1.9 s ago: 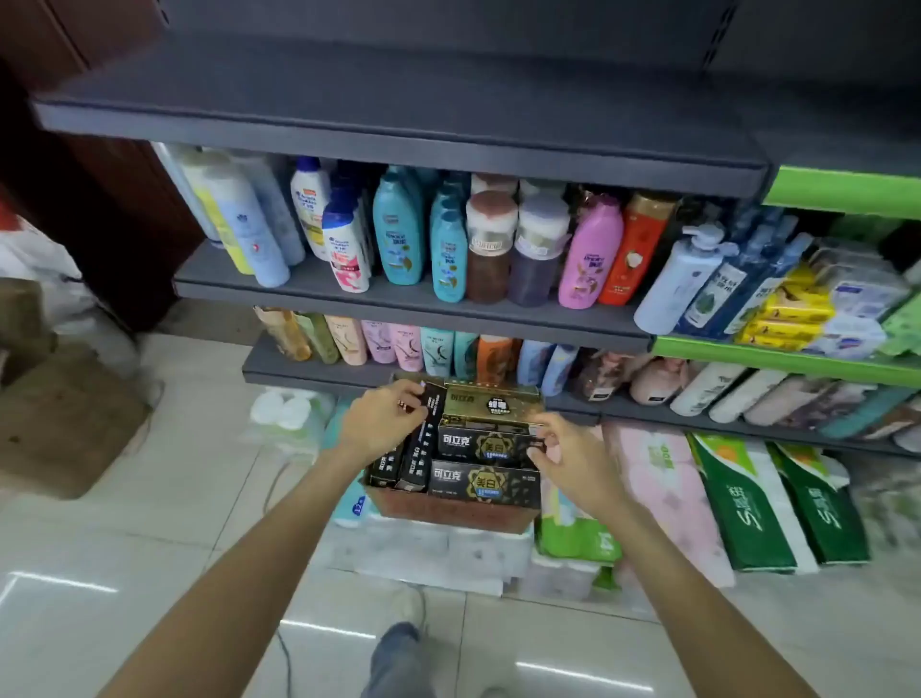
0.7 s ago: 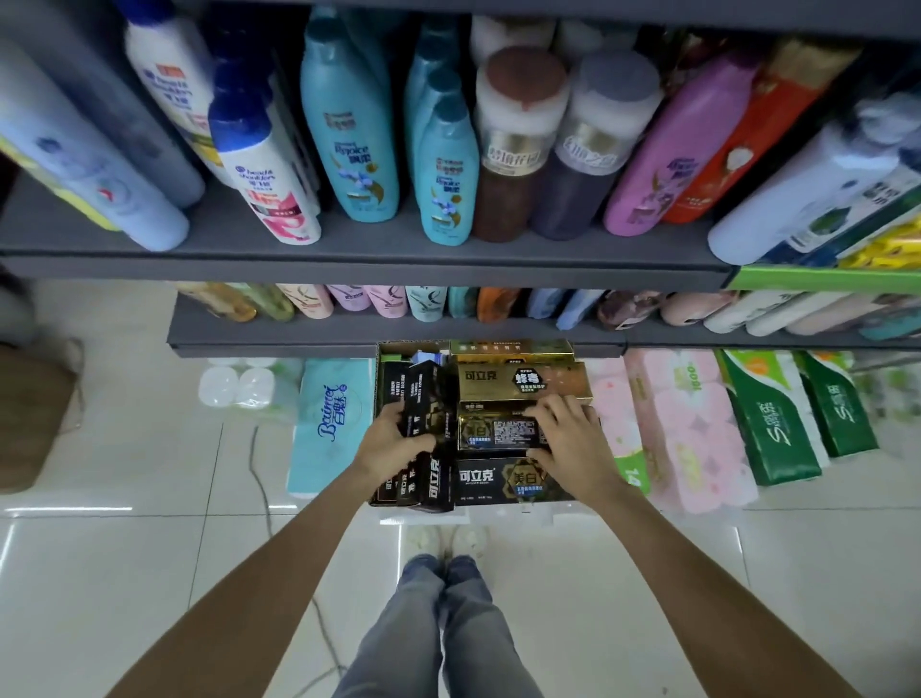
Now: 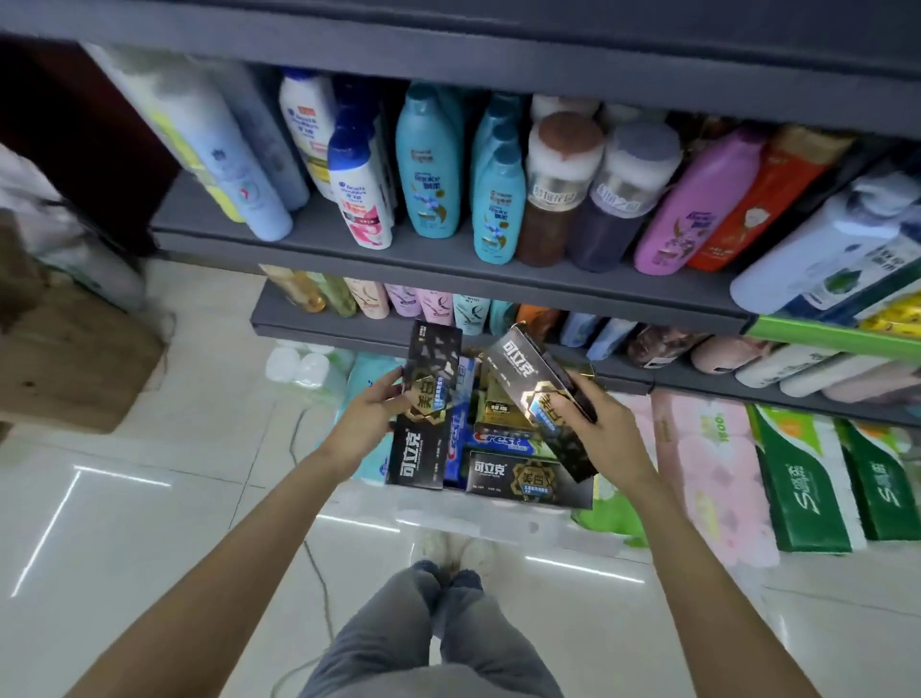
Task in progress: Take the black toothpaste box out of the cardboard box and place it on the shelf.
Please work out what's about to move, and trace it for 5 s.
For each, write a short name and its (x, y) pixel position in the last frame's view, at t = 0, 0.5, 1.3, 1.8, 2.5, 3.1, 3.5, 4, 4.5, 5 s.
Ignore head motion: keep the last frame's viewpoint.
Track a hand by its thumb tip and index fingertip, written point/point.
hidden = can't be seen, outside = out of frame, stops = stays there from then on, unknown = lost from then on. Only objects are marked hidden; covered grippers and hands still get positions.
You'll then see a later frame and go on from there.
black toothpaste box: (424, 406) (183, 160) outside outside outside stops
black toothpaste box: (540, 400) (402, 111) outside outside outside outside outside stops
black toothpaste box: (428, 410) (428, 410) (428, 410) (428, 410) (428, 410) (428, 410) (428, 410) (428, 410) (424, 411) (409, 401)
black toothpaste box: (514, 478) (514, 478) (514, 478) (514, 478) (514, 478) (514, 478) (514, 478) (514, 478) (513, 479) (514, 402)
left hand: (414, 391)/(418, 370) (209, 139)/(145, 80) outside outside outside outside outside (448, 393)/(450, 359) (441, 436)/(414, 387) (409, 406)/(401, 385)
right hand: (552, 400)/(560, 372) (432, 89)/(414, 24) outside outside outside outside outside (541, 442)/(546, 410) (534, 504)/(539, 454) (516, 453)/(541, 390)

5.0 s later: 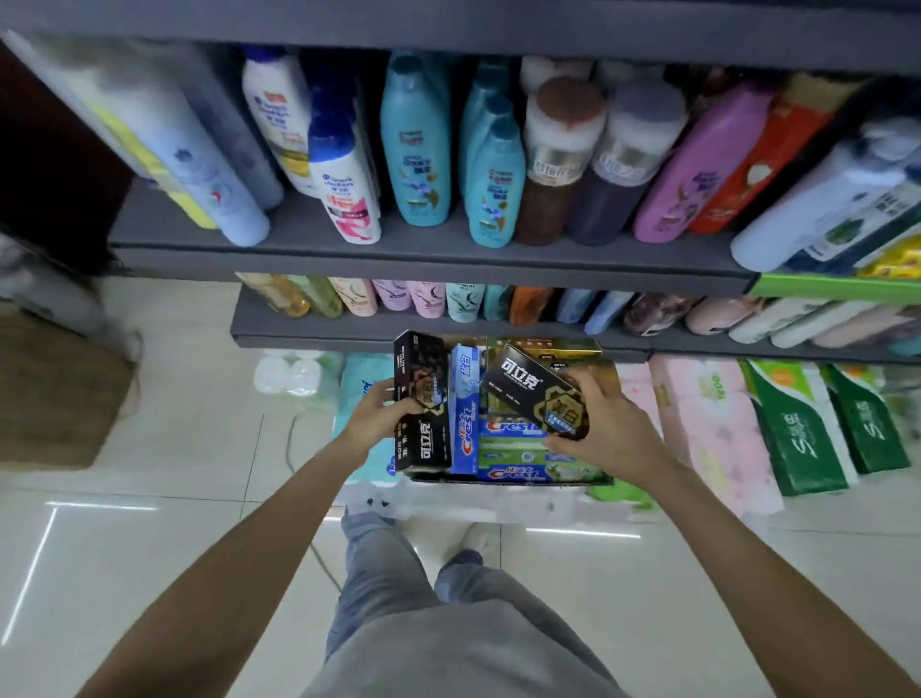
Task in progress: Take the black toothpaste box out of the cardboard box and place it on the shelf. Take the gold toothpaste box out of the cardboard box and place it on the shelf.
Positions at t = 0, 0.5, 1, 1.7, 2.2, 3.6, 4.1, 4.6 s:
black toothpaste box: (422, 400) (45, 93) outside outside outside hidden hidden hidden
black toothpaste box: (535, 390) outside outside outside outside stops
gold toothpaste box: (564, 368) (564, 368) hidden hidden hidden (545, 382) (603, 396) (555, 316)
gold toothpaste box: (550, 347) (550, 347) hidden hidden hidden (545, 351) (550, 361) (448, 345)
left hand: (425, 406)/(410, 384) outside outside outside outside (515, 342)/(508, 330) (526, 369)/(527, 335) (442, 341)/(421, 319)
right hand: (543, 442)/(560, 374) (295, 126)/outside outside outside outside (572, 406)/(577, 356) (613, 442)/(638, 401) (555, 377)/(597, 307)

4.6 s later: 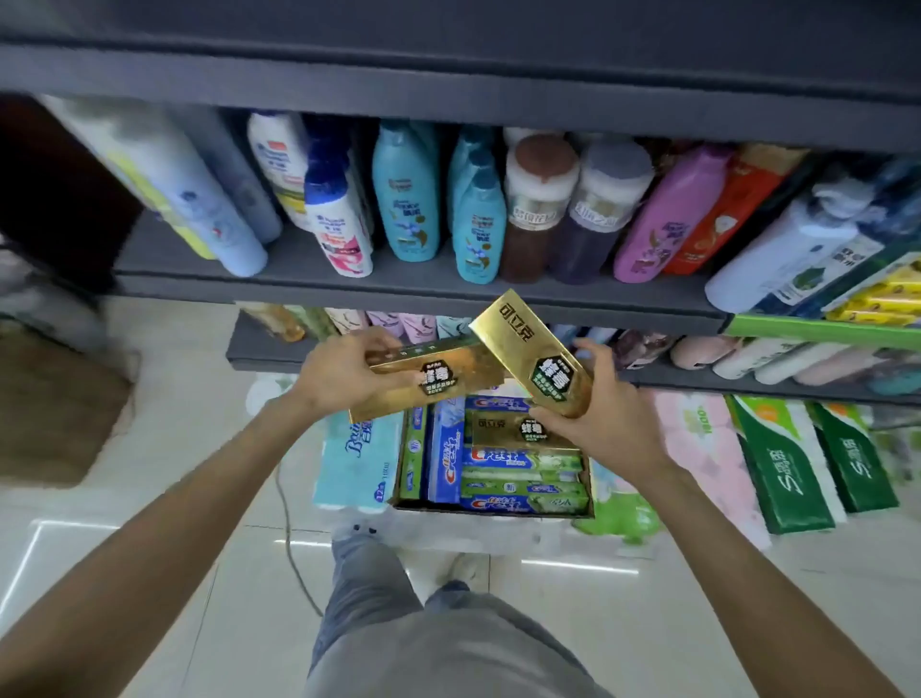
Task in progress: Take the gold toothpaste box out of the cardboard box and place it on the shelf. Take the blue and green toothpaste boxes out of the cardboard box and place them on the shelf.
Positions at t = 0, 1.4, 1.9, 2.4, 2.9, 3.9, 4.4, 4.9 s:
gold toothpaste box: (530, 353) outside outside outside outside hidden hidden hidden
gold toothpaste box: (429, 377) outside outside outside hidden hidden hidden hidden
blue Crest toothpaste box: (446, 449) hidden hidden hidden hidden (451, 438) (450, 435) (446, 430)
left hand: (421, 374)/(404, 351) outside outside outside outside (473, 436)/(463, 388) (475, 451)/(442, 395) (460, 443)/(433, 393)
right hand: (530, 411)/(571, 345) outside outside (69, 10)/outside outside (545, 455)/(545, 400) (539, 475)/(557, 424) (531, 462)/(558, 418)

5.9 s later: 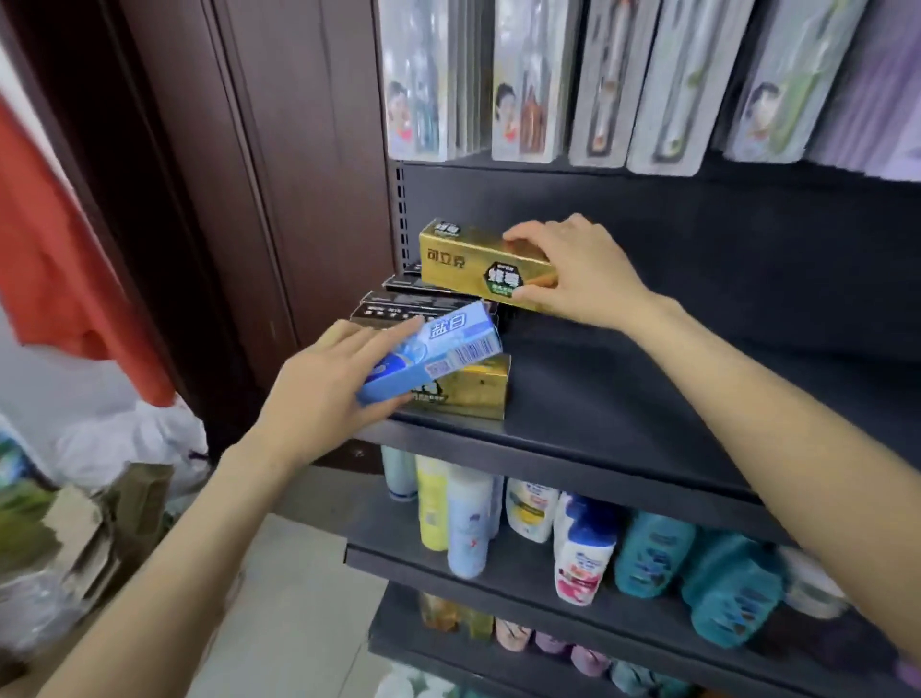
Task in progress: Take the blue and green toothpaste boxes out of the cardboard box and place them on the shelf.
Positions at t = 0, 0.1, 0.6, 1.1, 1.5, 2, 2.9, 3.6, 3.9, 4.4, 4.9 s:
gold toothpaste box: (486, 266) (459, 270) (448, 275) stops
blue Crest toothpaste box: (424, 354) (422, 354) (443, 356) (653, 322) (600, 320) (594, 310) hidden hidden hidden hidden (594, 306)
blue and green Crest toothpaste box: outside outside outside outside outside outside outside outside outside outside (894, 360)
blue and green Crest toothpaste box: outside outside outside outside outside outside outside outside outside outside (832, 511)
left hand: (408, 389)/(412, 313) (403, 385)/(411, 314) (443, 387)/(433, 326) (574, 336)/(572, 290) (519, 343)/(507, 323) (523, 336)/(512, 323) outside outside outside outside (708, 524)/(704, 443)
right hand: (514, 292)/(510, 233) (481, 285)/(473, 238) (496, 286)/(480, 273) (722, 360)/(725, 312) (651, 340)/(630, 301) (617, 325)/(617, 306) outside outside outside outside outside

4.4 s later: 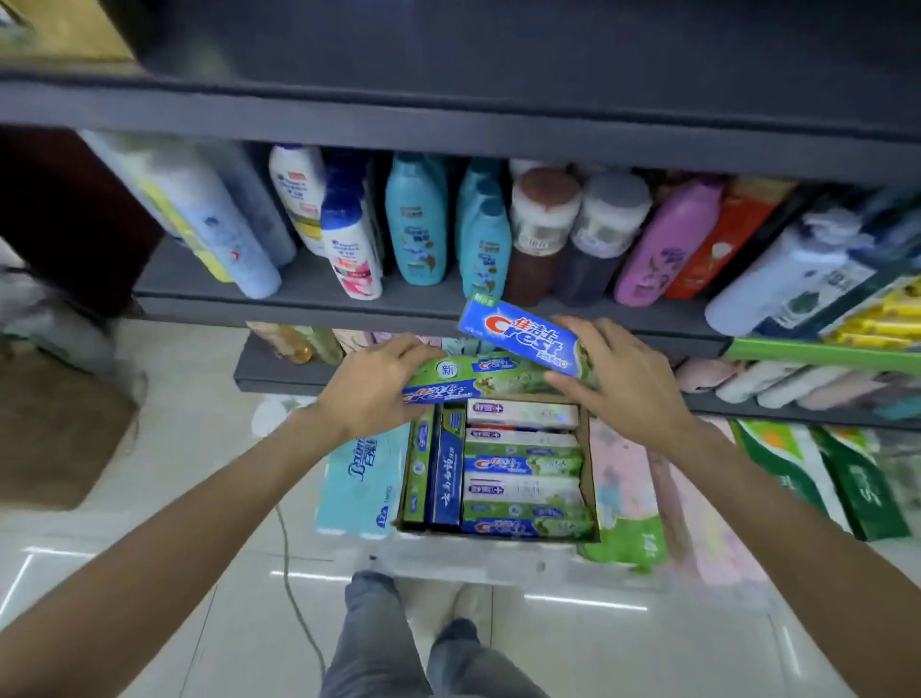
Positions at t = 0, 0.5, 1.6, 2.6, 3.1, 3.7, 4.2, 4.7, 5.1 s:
blue and green Crest toothpaste box: (527, 340) outside outside hidden hidden hidden hidden outside outside
blue and green Crest toothpaste box: (475, 379) outside outside hidden hidden hidden hidden outside outside
blue and green Crest toothpaste box: (527, 524) (527, 524) (527, 524) (527, 524) (527, 524) (530, 519) (453, 482) (357, 219) outside
blue and green Crest toothpaste box: (522, 462) (522, 462) (522, 462) (522, 462) (522, 462) (514, 456) (507, 426) (494, 151) outside
left hand: (419, 416)/(431, 356) (230, 70)/outside outside (475, 371)/(486, 348) (510, 519)/(502, 481) (510, 508)/(504, 482) (441, 482)/(428, 459) (327, 246)/(304, 210) outside
right hand: (546, 371)/(557, 317) outside outside (545, 379)/(535, 378) (547, 476)/(536, 439) (528, 476)/(528, 439) (528, 441)/(534, 420) (540, 203)/(539, 143) outside

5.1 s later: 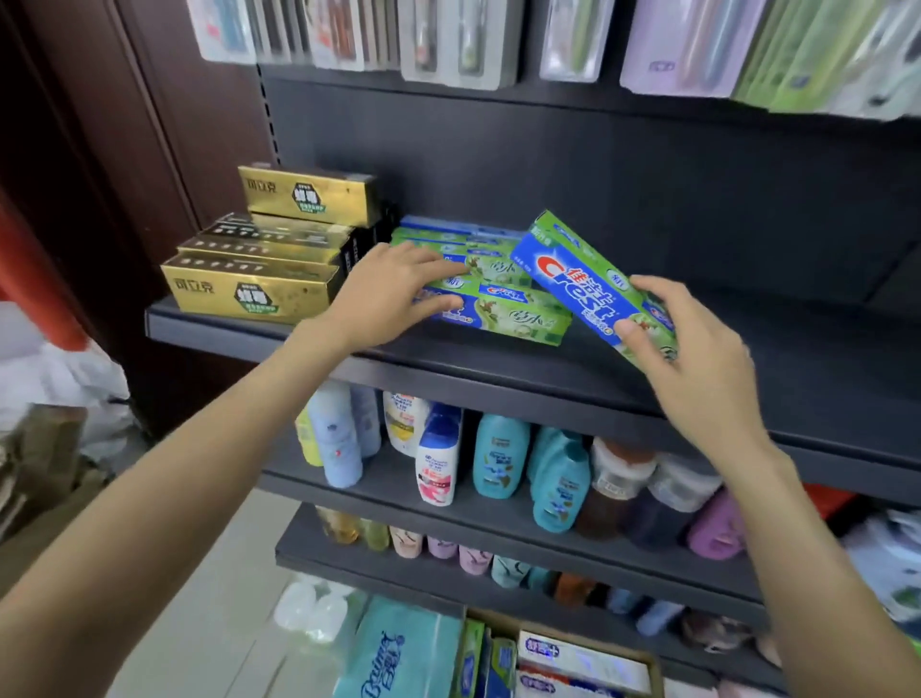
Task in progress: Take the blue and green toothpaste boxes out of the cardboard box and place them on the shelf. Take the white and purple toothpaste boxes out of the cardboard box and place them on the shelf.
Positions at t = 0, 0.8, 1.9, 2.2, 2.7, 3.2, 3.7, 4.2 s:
blue and green Crest toothpaste box: (597, 291) (445, 298) hidden hidden hidden hidden hidden hidden
dark blue toothpaste box: (499, 669) (499, 669) (499, 669) (499, 669) outside outside outside outside
white and purple toothpaste box: (568, 691) (568, 691) (568, 691) (568, 691) (568, 691) (578, 694) outside outside
left hand: (463, 299)/(463, 264) (399, 266)/(424, 255) (529, 689)/(537, 655) outside/(484, 680) outside/(483, 680) outside/(477, 694) outside/(480, 687) outside
right hand: (625, 321)/(634, 282) (487, 315)/(485, 283) outside outside/(596, 697) outside/(573, 654) outside/(537, 666) outside/(582, 686) outside/(592, 682)

